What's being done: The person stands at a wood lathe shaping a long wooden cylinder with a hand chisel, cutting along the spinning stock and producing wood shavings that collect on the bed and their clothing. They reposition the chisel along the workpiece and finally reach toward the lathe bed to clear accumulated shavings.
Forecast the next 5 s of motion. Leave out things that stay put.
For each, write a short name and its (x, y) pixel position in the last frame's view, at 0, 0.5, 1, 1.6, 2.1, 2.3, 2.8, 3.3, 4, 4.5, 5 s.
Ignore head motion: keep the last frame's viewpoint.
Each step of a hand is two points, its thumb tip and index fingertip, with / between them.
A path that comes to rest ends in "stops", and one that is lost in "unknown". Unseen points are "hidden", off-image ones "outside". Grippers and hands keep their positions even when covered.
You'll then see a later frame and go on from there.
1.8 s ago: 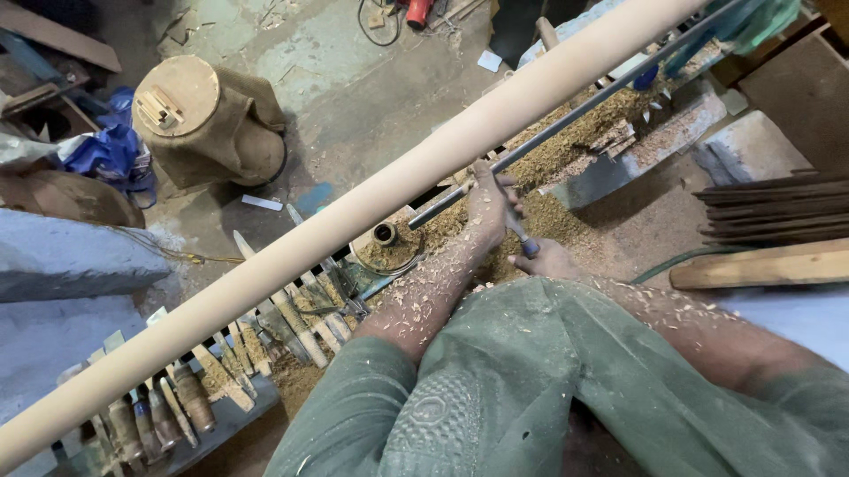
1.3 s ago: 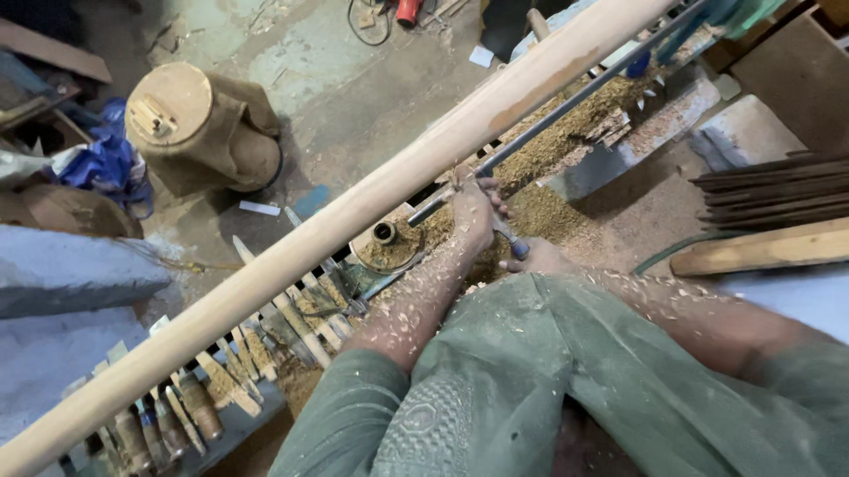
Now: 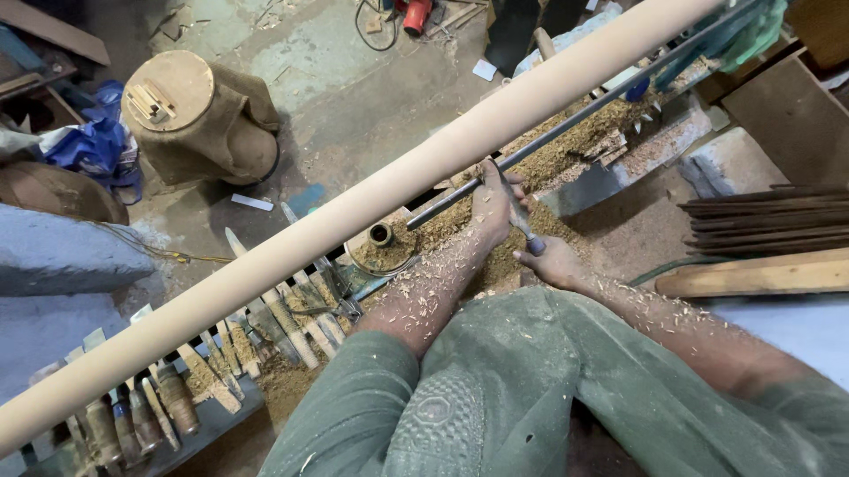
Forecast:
turning chisel with blue collar: (521, 223) (505, 238) (491, 241) (486, 243) (510, 244) (519, 241) (534, 234) (545, 224) (520, 233) (500, 240) (473, 242)
left hand: (483, 162)/(518, 182) (464, 174)/(502, 195) (448, 178)/(485, 198) (444, 184)/(479, 204) (472, 180)/(503, 201) (481, 176)/(513, 195) (492, 171)/(526, 191) (507, 159)/(540, 178) (483, 170)/(513, 187) (465, 178)/(491, 196) (429, 186)/(464, 203)
right hand: (515, 257)/(532, 260) (500, 270)/(517, 273) (488, 272)/(508, 275) (484, 276)/(503, 277) (507, 274)/(521, 272) (513, 270)/(530, 274) (526, 265)/(536, 266) (535, 257)/(555, 260) (514, 268)/(529, 271) (495, 271)/(513, 272) (474, 275)/(491, 273)

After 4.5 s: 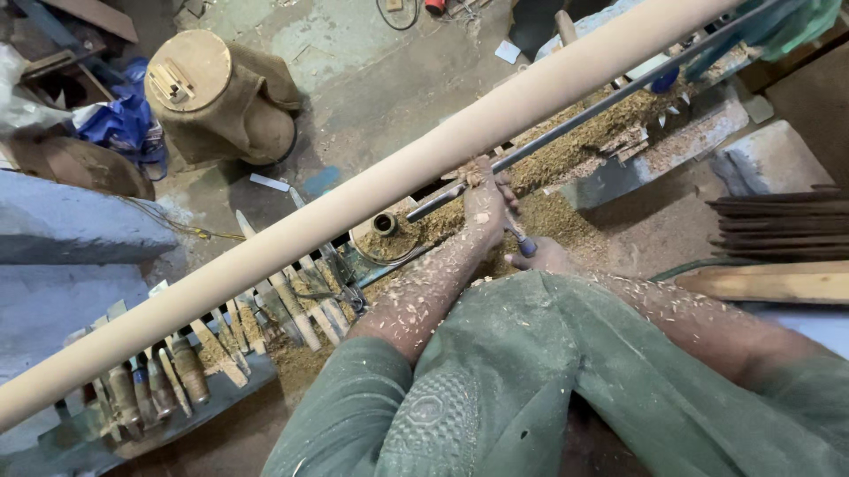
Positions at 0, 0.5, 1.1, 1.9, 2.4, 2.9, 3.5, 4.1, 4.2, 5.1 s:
turning chisel with blue collar: (515, 228) (488, 230) (518, 227) (547, 215) (530, 225) (514, 230) (495, 231) (530, 226) (536, 226) (549, 222)
left hand: (483, 163)/(508, 183) (445, 171)/(480, 189) (478, 161)/(513, 184) (510, 146)/(543, 171) (491, 156)/(525, 178) (475, 164)/(506, 189) (451, 170)/(489, 192) (493, 155)/(525, 181) (500, 152)/(533, 179) (519, 146)/(548, 172)
right hand: (508, 260)/(527, 261) (487, 262)/(504, 261) (511, 259)/(529, 261) (536, 248)/(551, 254) (520, 257)/(538, 261) (508, 263)/(526, 263) (494, 265)/(512, 264) (521, 258)/(538, 260) (525, 256)/(541, 259) (536, 251)/(555, 257)

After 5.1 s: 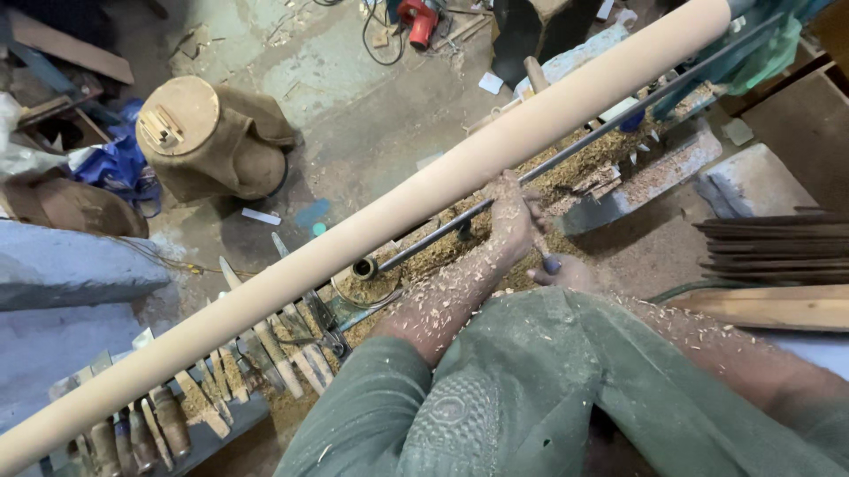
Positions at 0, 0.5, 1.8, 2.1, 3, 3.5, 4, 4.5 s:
turning chisel with blue collar: (541, 246) (529, 246) (479, 264) (477, 263) (522, 257) (558, 248) (543, 254) (526, 255)
left hand: (507, 174)/(537, 198) (490, 178)/(523, 200) (433, 202)/(472, 223) (431, 204)/(470, 222) (479, 190)/(511, 213) (524, 170)/(554, 199) (509, 183)/(536, 209) (491, 185)/(517, 211)
right hand: (530, 275)/(550, 280) (519, 278)/(538, 281) (477, 298)/(497, 297) (476, 296)/(495, 294) (513, 287)/(528, 289) (539, 280)/(551, 275) (530, 286)/(546, 290) (516, 287)/(535, 291)

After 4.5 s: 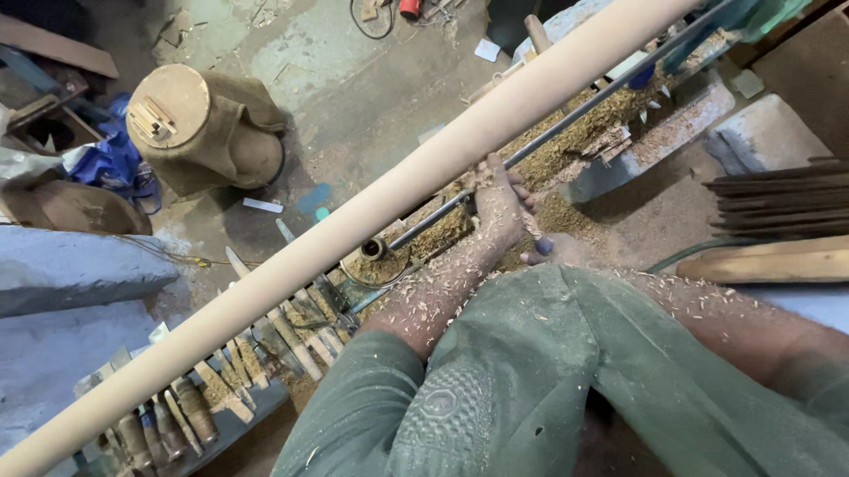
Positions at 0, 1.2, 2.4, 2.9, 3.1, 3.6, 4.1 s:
turning chisel with blue collar: (531, 227) (512, 242) (552, 207) (534, 208) (533, 204) (553, 195) (566, 195)
left hand: (491, 157)/(520, 182) (474, 179)/(502, 202) (521, 135)/(543, 162) (499, 140)/(525, 163) (500, 135)/(525, 162) (522, 140)/(539, 164) (529, 155)/(549, 176)
right hand: (523, 259)/(542, 262) (510, 272)/(522, 271) (540, 238)/(558, 243) (525, 241)/(543, 244) (525, 239)/(544, 242) (557, 232)/(573, 229) (579, 233)/(593, 224)

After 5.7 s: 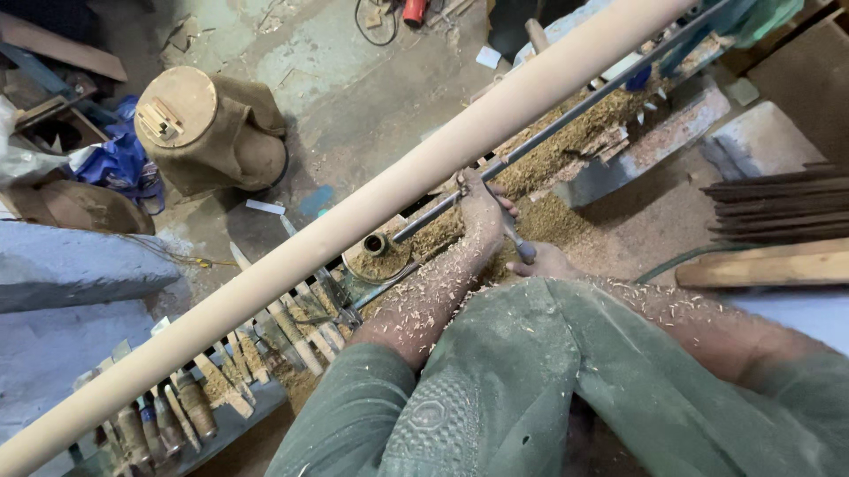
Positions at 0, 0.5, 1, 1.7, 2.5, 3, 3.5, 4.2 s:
turning chisel with blue collar: (511, 233) (532, 219) (508, 235) (481, 246) (533, 213) (514, 223) (496, 224) (506, 232)
left hand: (464, 172)/(499, 194) (491, 155)/(524, 182) (461, 174)/(498, 196) (428, 186)/(468, 204) (471, 185)/(493, 204) (468, 177)/(500, 186) (446, 174)/(479, 188) (455, 175)/(495, 195)
right hand: (512, 267)/(524, 267) (524, 256)/(539, 260) (507, 272)/(524, 272) (480, 283)/(491, 280) (562, 232)/(565, 226) (519, 259)/(529, 248) (498, 261)/(516, 259) (503, 265)/(525, 268)

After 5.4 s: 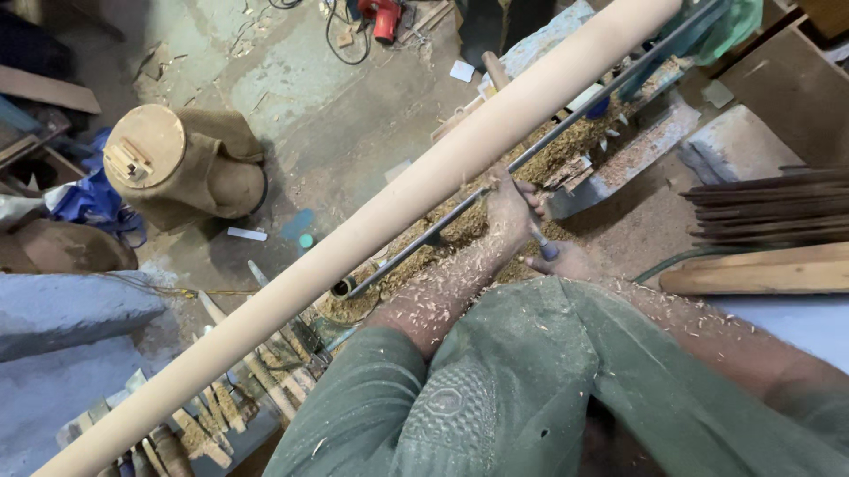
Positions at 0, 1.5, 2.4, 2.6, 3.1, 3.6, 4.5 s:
turning chisel with blue collar: (537, 232) (495, 262) (519, 243) (529, 235) (528, 236) (538, 239) (542, 239)
left hand: (494, 167)/(531, 191) (443, 204)/(477, 223) (474, 183)/(505, 200) (488, 172)/(523, 194) (483, 173)/(519, 193) (486, 165)/(525, 190) (487, 167)/(529, 191)
right hand: (527, 262)/(546, 268) (495, 294)/(511, 296) (512, 273)/(533, 275) (522, 265)/(538, 266) (522, 270)/(537, 271) (531, 277)/(548, 275) (535, 272)/(556, 277)

